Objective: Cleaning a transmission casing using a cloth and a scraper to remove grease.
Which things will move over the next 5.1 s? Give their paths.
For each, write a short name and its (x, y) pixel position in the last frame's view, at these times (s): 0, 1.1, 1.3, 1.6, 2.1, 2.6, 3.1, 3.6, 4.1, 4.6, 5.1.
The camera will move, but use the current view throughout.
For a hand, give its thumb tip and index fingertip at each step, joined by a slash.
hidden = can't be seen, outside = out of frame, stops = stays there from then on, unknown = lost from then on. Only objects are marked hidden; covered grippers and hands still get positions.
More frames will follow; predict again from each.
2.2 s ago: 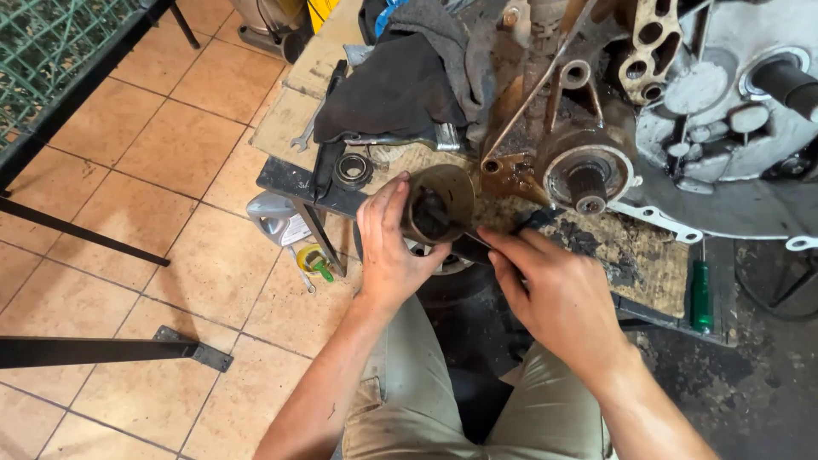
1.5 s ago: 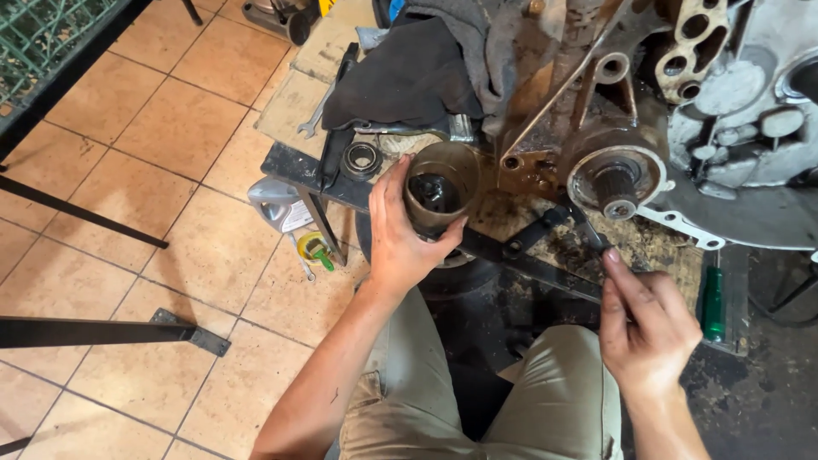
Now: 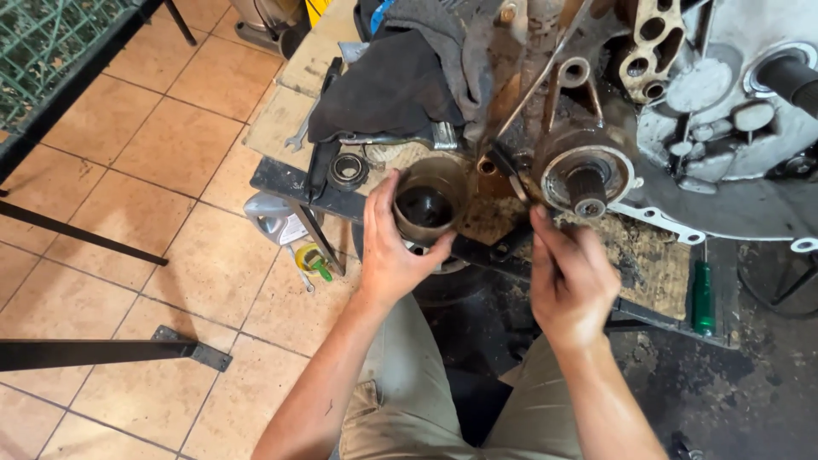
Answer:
cut-off plastic cup of dark solvent: (432, 201) (456, 216) (457, 214) (457, 217) (457, 217) (456, 217) (455, 217) (458, 215) (451, 217) stops
black-handled cleaning brush: (527, 198) (550, 221) (527, 210) (524, 218) (520, 217) (515, 215) (517, 219) (536, 217) (621, 251) (586, 256) (571, 250)
left hand: (451, 231)/(393, 173) (476, 249)/(426, 186) (476, 247)/(427, 186) (476, 248)/(426, 185) (476, 250)/(427, 186) (475, 249)/(428, 187) (475, 248)/(427, 184) (477, 248)/(427, 181) (472, 248)/(422, 182) (471, 251)/(418, 184) (467, 248)/(418, 187)
right hand: (540, 232)/(533, 215) (567, 260)/(565, 240) (553, 242)/(542, 220) (553, 248)/(541, 228) (550, 247)/(537, 224) (549, 245)/(530, 222) (549, 247)/(532, 226) (554, 245)/(539, 233) (624, 288)/(632, 257) (590, 279)/(597, 244) (568, 292)/(577, 253)

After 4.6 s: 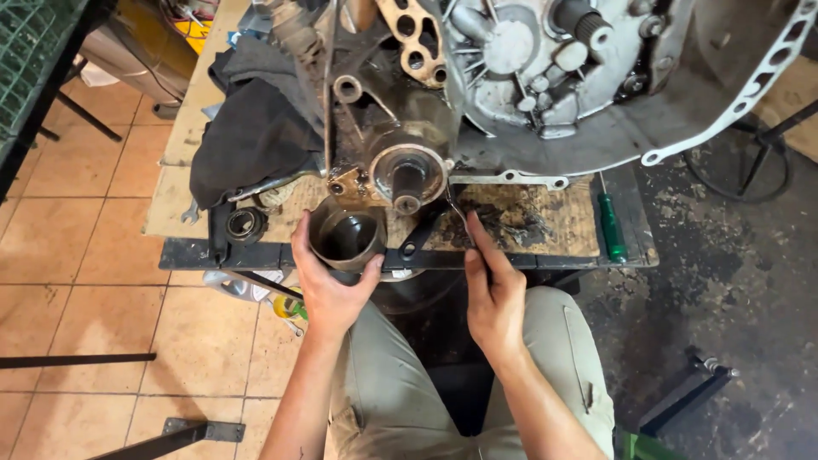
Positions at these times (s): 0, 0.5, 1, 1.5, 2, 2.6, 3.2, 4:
black-handled cleaning brush: (467, 230) (452, 229) (447, 237) (447, 232) (436, 249) (435, 248) (496, 212) (515, 73)
right hand: (476, 250)/(473, 215) (459, 269)/(460, 229) (452, 273)/(456, 233) (457, 268)/(458, 228) (433, 255)/(439, 208) (435, 258)/(437, 208) (503, 246)/(501, 208) (551, 92)/(526, 71)

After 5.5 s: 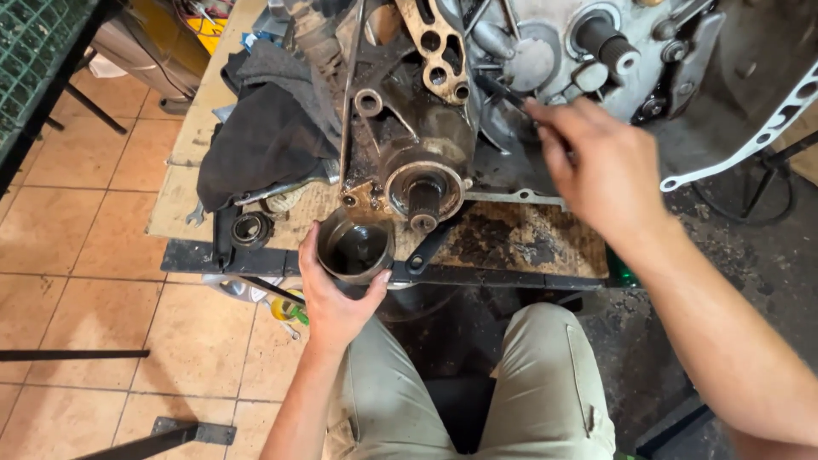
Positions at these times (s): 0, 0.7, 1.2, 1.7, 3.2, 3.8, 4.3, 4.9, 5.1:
black-handled cleaning brush: (518, 101) (535, 115) (532, 110) (531, 87) (530, 48) (519, 52) (527, 54) (518, 53) (519, 54)
right hand: (554, 128)/(526, 108) (563, 127)/(540, 114) (573, 131)/(535, 119) (554, 111)/(540, 87) (562, 101)/(540, 42) (566, 97)/(525, 53) (571, 102)/(536, 57) (547, 101)/(528, 50) (563, 91)/(527, 51)

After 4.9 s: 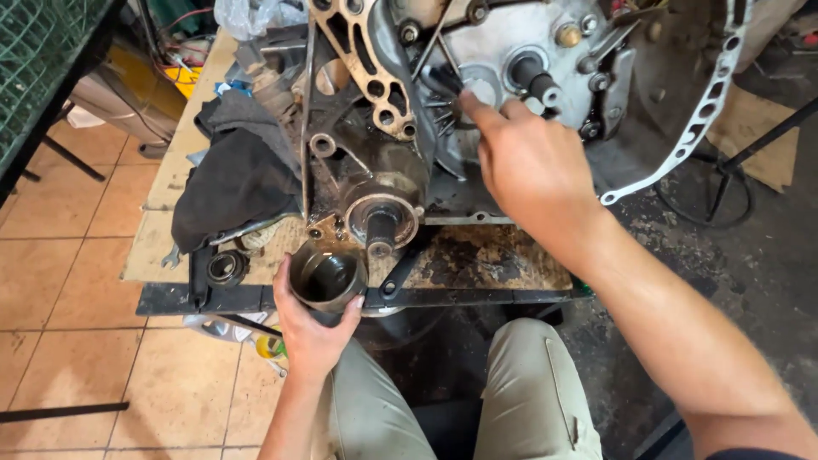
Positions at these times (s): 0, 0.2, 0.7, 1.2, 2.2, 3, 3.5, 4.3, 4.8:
black-handled cleaning brush: (460, 95) (461, 95) (685, 26) outside outside (663, 2) (668, 6) (601, 41) (602, 73)
right hand: (489, 134)/(469, 91) (501, 125)/(468, 92) (707, 47)/(707, 29) (700, 9)/outside (711, 4)/outside (697, 26)/(691, 8) (701, 27)/(695, 5) (633, 75)/(611, 58) (622, 116)/(617, 90)

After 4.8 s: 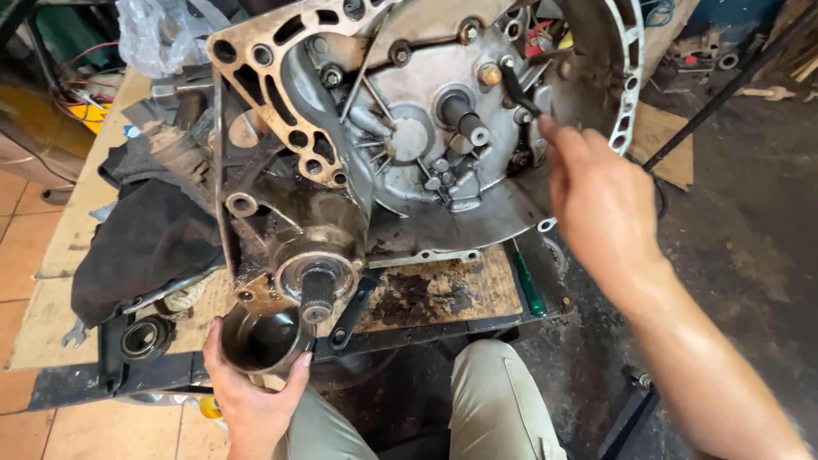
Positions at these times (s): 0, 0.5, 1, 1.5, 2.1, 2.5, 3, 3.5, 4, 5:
black-handled cleaning brush: (530, 107) (546, 106) (520, 169) (512, 178) (489, 206) (483, 206) (478, 201) (480, 198) (467, 211) (597, 243)
right hand: (553, 147)/(546, 122) (574, 139)/(568, 128) (557, 197)/(536, 176) (540, 207)/(525, 186) (518, 224)/(499, 211) (517, 225)/(495, 208) (500, 208)/(483, 204) (526, 204)/(488, 199) (509, 221)/(480, 213) (624, 261)/(601, 234)

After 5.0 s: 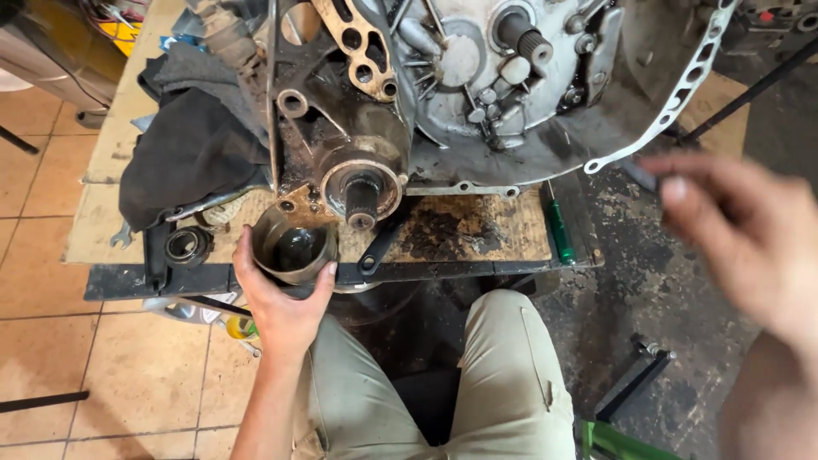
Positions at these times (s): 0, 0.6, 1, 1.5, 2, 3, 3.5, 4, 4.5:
cut-off plastic cup of dark solvent: (295, 245) (272, 230) stops
black-handled cleaning brush: (642, 176) (491, 228) (497, 219) (489, 213) stops
dark grey cloth: (194, 143) (194, 143) (194, 143) (213, 124) outside (671, 311) (605, 359) (733, 227) (698, 258)
left hand: (328, 266)/(244, 235) (311, 249)/(214, 221) (319, 293)/(239, 278) (201, 176)/(144, 154) outside (559, 357)/(580, 291) (582, 368)/(576, 309) (772, 264)/(759, 217) (623, 407)/(725, 402)
right hand: (669, 194)/(647, 168) (502, 234)/(499, 229) (515, 225)/(511, 213) (535, 283)/(532, 268) (525, 298)/(520, 289) (814, 272)/(772, 237) unknown

